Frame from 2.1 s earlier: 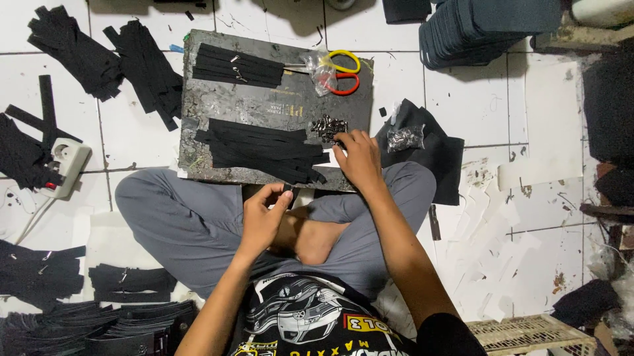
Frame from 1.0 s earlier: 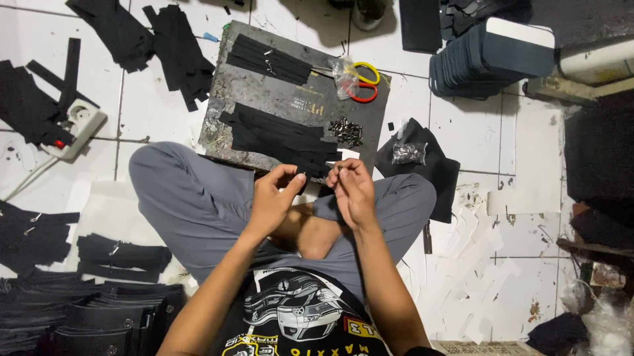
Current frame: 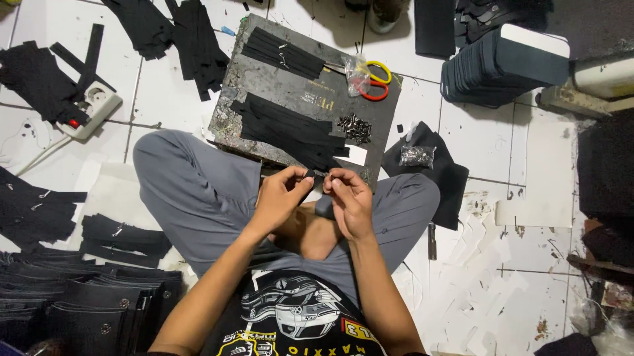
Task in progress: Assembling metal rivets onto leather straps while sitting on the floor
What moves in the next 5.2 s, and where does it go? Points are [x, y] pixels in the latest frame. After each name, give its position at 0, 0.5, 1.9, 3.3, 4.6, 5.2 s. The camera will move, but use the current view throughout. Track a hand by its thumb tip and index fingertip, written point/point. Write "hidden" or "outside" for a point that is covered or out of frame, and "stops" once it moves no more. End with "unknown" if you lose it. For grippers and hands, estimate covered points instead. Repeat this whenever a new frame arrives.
right hand: [334, 184]/[333, 175] [344, 181]/[338, 173] [327, 186]/[326, 184] [327, 189]/[326, 186] [324, 189]/[323, 179] [325, 183]/[319, 179]

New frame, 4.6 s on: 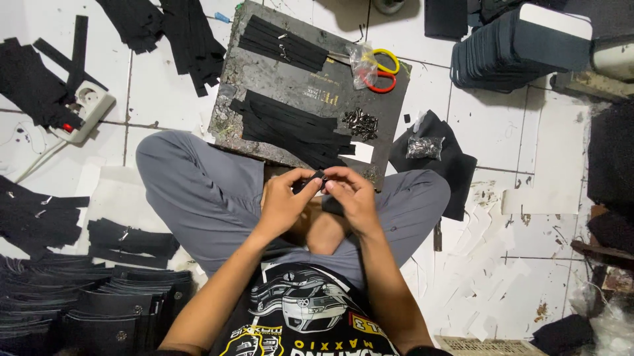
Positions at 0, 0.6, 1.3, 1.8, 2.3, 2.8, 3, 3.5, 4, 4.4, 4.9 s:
left hand: [318, 184]/[319, 181] [316, 185]/[318, 181] [318, 187]/[315, 190] [318, 195]/[317, 188] [318, 191]/[320, 188] [320, 193]/[321, 191] [319, 191]/[320, 189] [319, 185]/[317, 182] [321, 191]/[323, 192] stops

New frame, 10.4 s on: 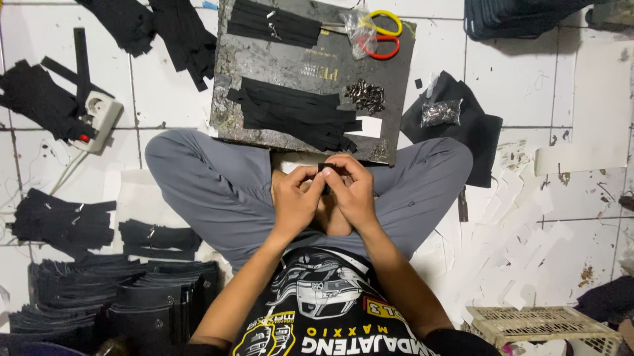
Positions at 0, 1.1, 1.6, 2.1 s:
black strap: [324, 167] [316, 167] [307, 164] [301, 162]
left hand: [322, 177]/[323, 175] [305, 164]/[306, 161] [289, 158]/[291, 158] [281, 156]/[283, 158]

